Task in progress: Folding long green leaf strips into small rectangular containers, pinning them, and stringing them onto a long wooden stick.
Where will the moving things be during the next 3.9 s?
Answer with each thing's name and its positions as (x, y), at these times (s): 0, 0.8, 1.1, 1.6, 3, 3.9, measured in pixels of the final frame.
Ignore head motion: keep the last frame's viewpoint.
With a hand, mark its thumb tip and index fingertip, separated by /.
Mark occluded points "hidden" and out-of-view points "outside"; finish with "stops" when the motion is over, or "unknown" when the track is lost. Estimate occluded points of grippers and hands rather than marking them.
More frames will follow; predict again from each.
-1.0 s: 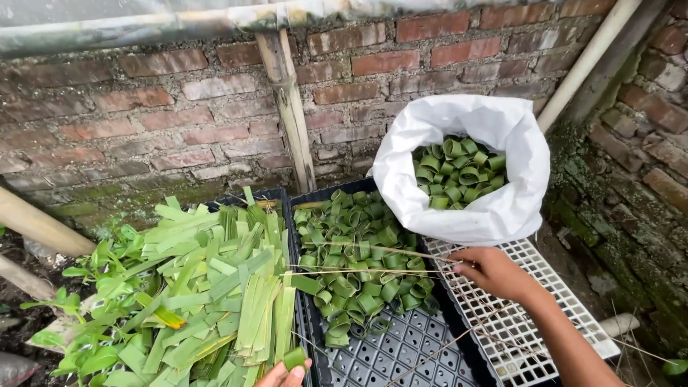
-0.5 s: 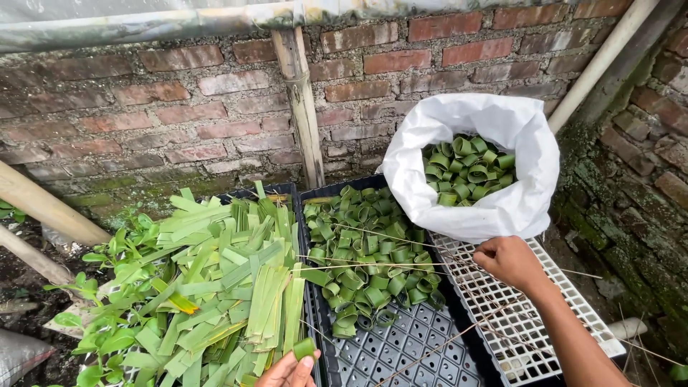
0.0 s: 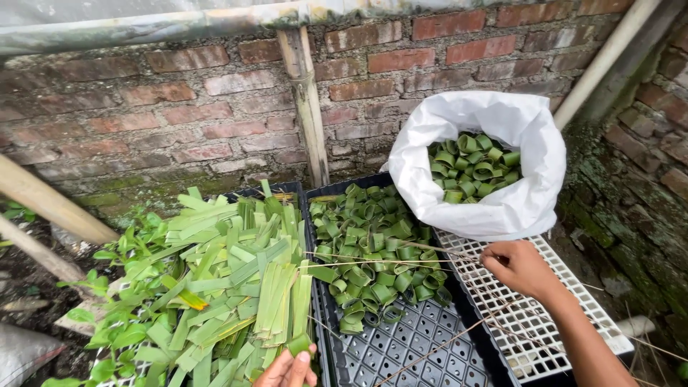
folded green leaf ring: (299, 344) (264, 323) (257, 331) (268, 331) (276, 329) (365, 340)
long thin wooden stick: (478, 257) (410, 242) stops
thin wooden pinning stick: hidden hidden hidden (442, 261) (434, 314) (472, 333)
left hand: (301, 356)/(306, 337) (277, 329)/(276, 325) (267, 336)/(264, 329) (280, 338)/(271, 326) (285, 337)/(285, 325) (372, 349)/(371, 336)
right hand: (485, 259)/(480, 269) (472, 282)/(465, 287) (468, 259)/(459, 247) (423, 274)/(423, 268) (436, 320)/(429, 315) (402, 355)/(385, 353)

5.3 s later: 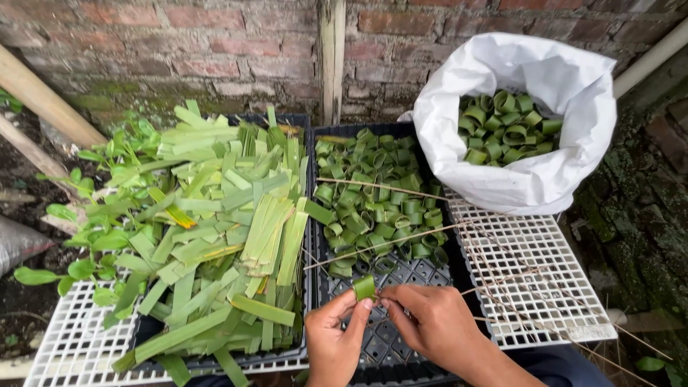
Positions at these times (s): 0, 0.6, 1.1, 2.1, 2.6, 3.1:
folded green leaf ring: (364, 287) (370, 297) (369, 294) (373, 308) (369, 305) (374, 299)
left hand: (371, 302)/(370, 282) (369, 306)/(373, 295) (372, 306)/(377, 286) (370, 314)/(373, 321) (365, 310)/(370, 314) (374, 312)/(378, 308)
right hand: (385, 303)/(381, 295) (381, 304)/(393, 316) (383, 302)/(386, 303) (376, 316)/(376, 318) (378, 312)/(379, 311) (380, 306)/(379, 305)

